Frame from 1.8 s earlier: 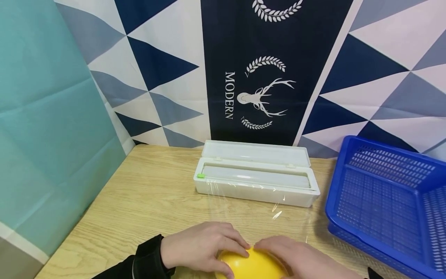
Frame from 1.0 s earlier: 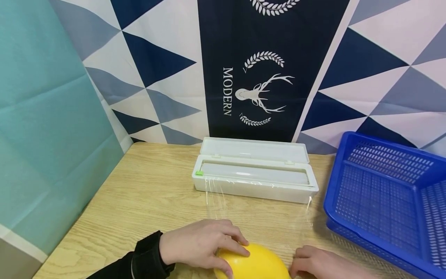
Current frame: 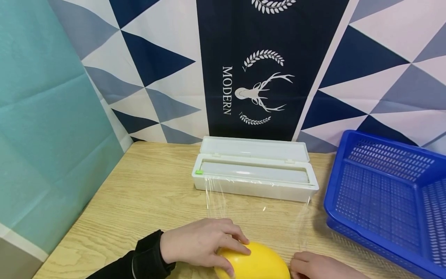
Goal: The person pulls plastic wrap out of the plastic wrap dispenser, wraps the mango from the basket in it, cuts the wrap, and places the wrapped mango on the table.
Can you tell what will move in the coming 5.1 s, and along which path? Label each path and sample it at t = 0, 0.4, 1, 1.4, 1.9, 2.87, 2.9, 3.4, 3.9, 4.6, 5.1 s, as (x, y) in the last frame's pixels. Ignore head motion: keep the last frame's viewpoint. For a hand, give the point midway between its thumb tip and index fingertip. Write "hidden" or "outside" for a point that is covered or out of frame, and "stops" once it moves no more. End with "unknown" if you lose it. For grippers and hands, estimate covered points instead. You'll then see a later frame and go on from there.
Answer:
yellow mango: (256, 263) (256, 263) (256, 263) (256, 263) (253, 261) (253, 256) (253, 256) (252, 253) (252, 251) (254, 246) (254, 246)
left hand: (250, 266) (250, 266) (250, 267) (251, 268) (251, 264) (240, 250) (240, 249) (242, 243) (239, 247) (245, 245) (244, 238)
right hand: outside outside outside outside (278, 278) (287, 269) (286, 269) (280, 259) (278, 252) (277, 243) (278, 244)

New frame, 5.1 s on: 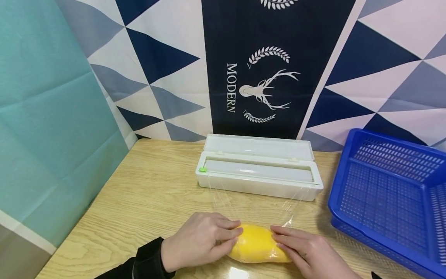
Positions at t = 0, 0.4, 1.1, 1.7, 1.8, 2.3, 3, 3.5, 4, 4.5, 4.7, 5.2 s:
yellow mango: (257, 244) (256, 245) (256, 249) (255, 251) (254, 250) (256, 249) (255, 249) (256, 240) (255, 238) (256, 234) (256, 233) (258, 231)
left hand: (247, 237) (245, 236) (249, 250) (248, 248) (248, 247) (253, 249) (252, 245) (249, 227) (253, 241) (251, 237) (253, 230) (256, 227)
right hand: (281, 243) (283, 244) (283, 245) (280, 249) (278, 251) (276, 250) (277, 250) (277, 233) (276, 228) (277, 225) (276, 221) (279, 221)

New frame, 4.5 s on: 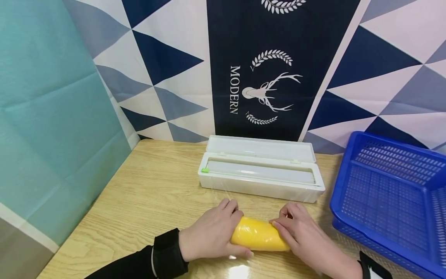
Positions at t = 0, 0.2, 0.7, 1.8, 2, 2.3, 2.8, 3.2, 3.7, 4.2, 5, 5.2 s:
yellow mango: (258, 235) (258, 234) (260, 231) (259, 228) (259, 225) (258, 221) (258, 216) (256, 213) (257, 211) stops
clear plastic wrap sheet: (258, 206) (258, 206) (259, 203) (259, 201) (258, 199) (259, 197) (258, 195) stops
left hand: (253, 238) (255, 230) (258, 227) (256, 225) (254, 221) (249, 215) (246, 213) (245, 209) (242, 208) (254, 210) (247, 202) (247, 204)
right hand: (279, 226) (278, 222) (281, 221) (277, 226) (279, 224) (279, 221) (279, 213) (279, 208) (281, 207) (282, 210) stops

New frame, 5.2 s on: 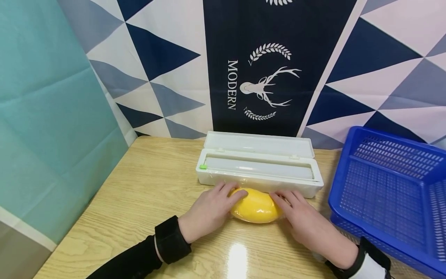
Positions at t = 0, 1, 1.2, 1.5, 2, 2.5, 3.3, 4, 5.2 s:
yellow mango: (256, 205) (257, 208) (256, 209) (258, 209) (258, 207) (256, 202) (256, 197) (255, 195) (254, 193)
left hand: (246, 201) (252, 209) (253, 211) (251, 207) (248, 205) (248, 201) (247, 198) (246, 196) (242, 189)
right hand: (283, 205) (280, 212) (280, 212) (279, 212) (281, 211) (282, 209) (281, 200) (280, 196) (281, 194)

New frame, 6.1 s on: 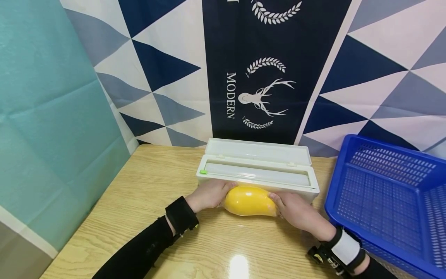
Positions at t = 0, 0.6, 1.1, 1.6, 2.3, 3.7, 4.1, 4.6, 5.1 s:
clear plastic wrap sheet: (253, 192) (253, 193) (253, 194) (255, 195) (261, 198) (255, 195) stops
left hand: (242, 189) (240, 189) (236, 191) (245, 196) (252, 207) (248, 203) stops
right hand: (279, 202) (280, 204) (283, 208) (286, 208) (287, 200) (276, 211) (277, 209) (277, 207) (275, 203)

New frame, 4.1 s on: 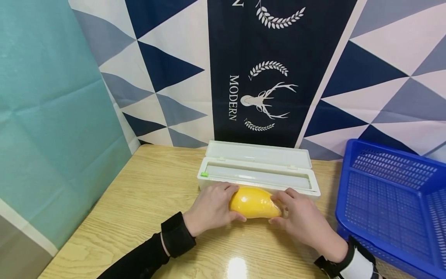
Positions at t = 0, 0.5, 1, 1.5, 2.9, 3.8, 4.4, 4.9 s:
yellow mango: (254, 203) (253, 203) (253, 203) (252, 204) (253, 201) (257, 195) (256, 198) (255, 200)
left hand: (250, 205) (250, 207) (250, 205) (247, 201) (247, 200) (253, 194) (251, 200) (251, 204)
right hand: (278, 211) (277, 209) (276, 204) (275, 204) (276, 198) (276, 195) (277, 199) (275, 200)

